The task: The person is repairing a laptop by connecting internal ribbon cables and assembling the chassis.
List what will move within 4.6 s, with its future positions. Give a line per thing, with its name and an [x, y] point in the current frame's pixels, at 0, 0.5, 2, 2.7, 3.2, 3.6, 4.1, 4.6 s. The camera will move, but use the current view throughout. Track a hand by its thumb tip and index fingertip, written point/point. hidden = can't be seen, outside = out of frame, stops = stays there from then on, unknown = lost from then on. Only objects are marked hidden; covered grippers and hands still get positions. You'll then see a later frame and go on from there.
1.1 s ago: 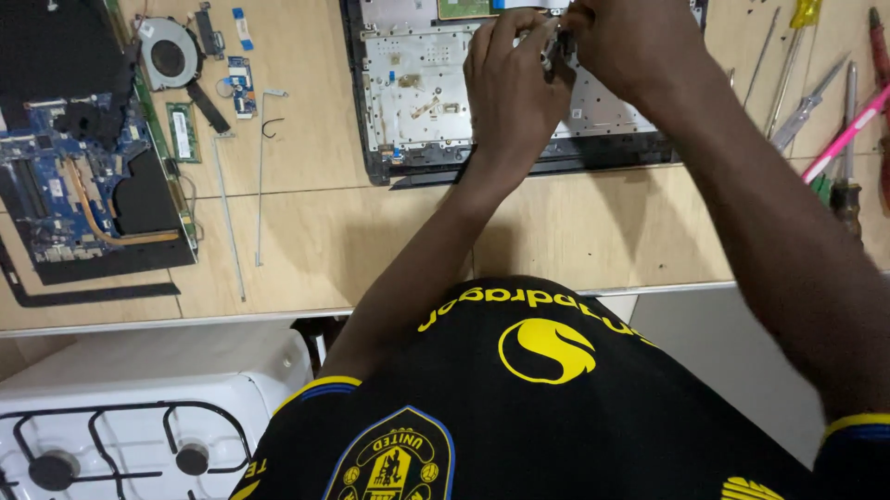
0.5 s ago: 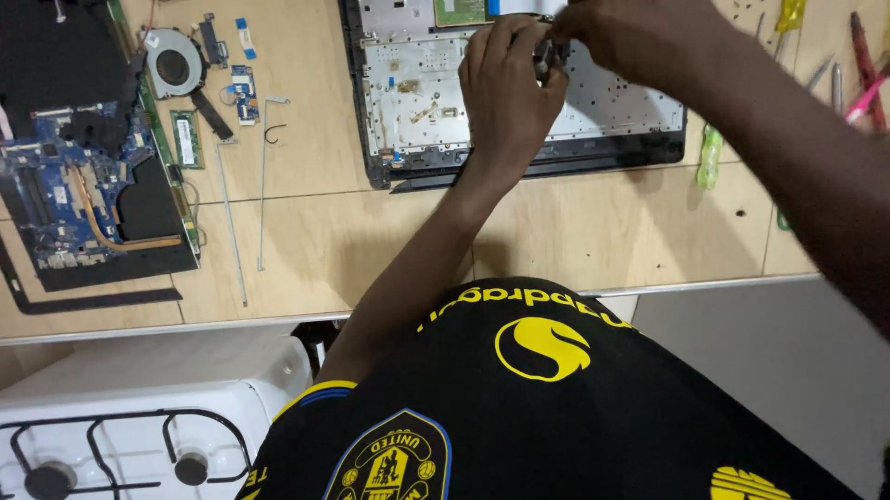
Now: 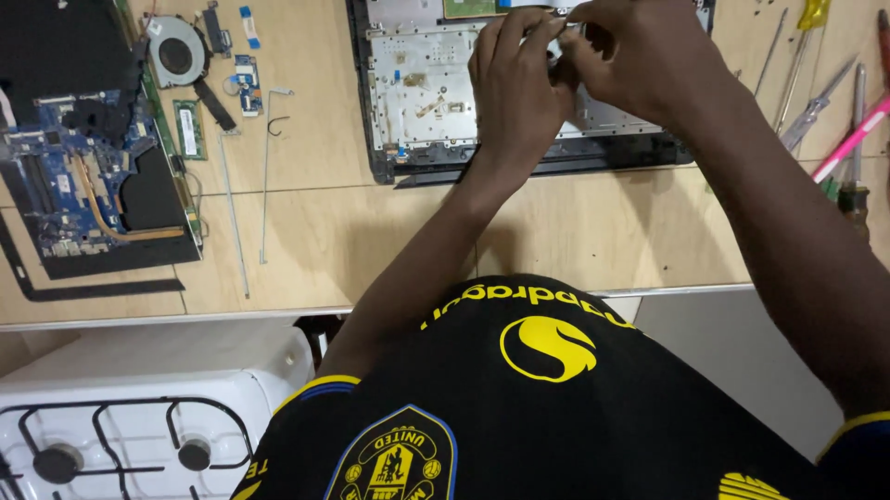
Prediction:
dark keyboard ribbon cable with blue tab: [563, 58] [564, 55] [558, 52] [571, 40] [552, 48] [558, 43] [577, 44] [578, 46]
left hand: [566, 64]/[563, 25] [560, 64]/[566, 31] [565, 52]/[561, 47] [562, 45]/[556, 14] [566, 31]/[572, 5] [567, 29]/[572, 22] [594, 23]/[580, 49] [596, 21]/[589, 24]
right hand: [573, 41]/[574, 40] [588, 32]/outside unknown

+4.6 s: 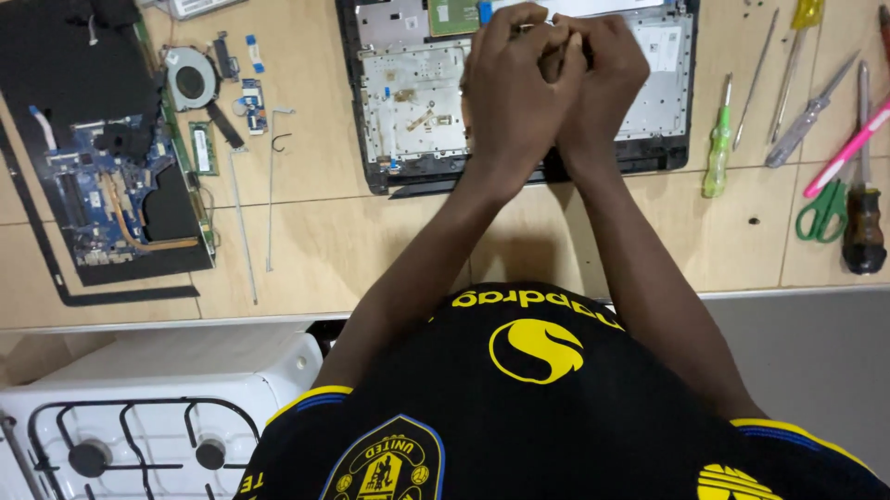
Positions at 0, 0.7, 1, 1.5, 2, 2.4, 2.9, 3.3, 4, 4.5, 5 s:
dark keyboard ribbon cable with blue tab: [553, 64] [556, 58] [550, 61] [539, 66] [534, 65] [533, 68] [523, 49] [525, 52] [534, 55] [536, 54] [522, 57]
left hand: [568, 40]/[563, 43] [551, 40]/[550, 7] [559, 42]/[553, 44] [545, 54]/[538, 50] [525, 61]/[534, 28] [521, 66]/[539, 35] [536, 37]/[537, 3] [535, 51]/[544, 37] [533, 55]/[547, 43] [539, 39]/[543, 41] [537, 44]/[543, 33]
right hand: [564, 26]/[554, 25] [556, 31]/[565, 29] [561, 28]/[570, 25] [544, 23]/[549, 51] [560, 29]/[591, 43] [558, 16]/[582, 52] [564, 38]/[567, 57] [563, 61]/[565, 66] [541, 40]/[532, 19] [550, 38]/[547, 33] [545, 40]/outside

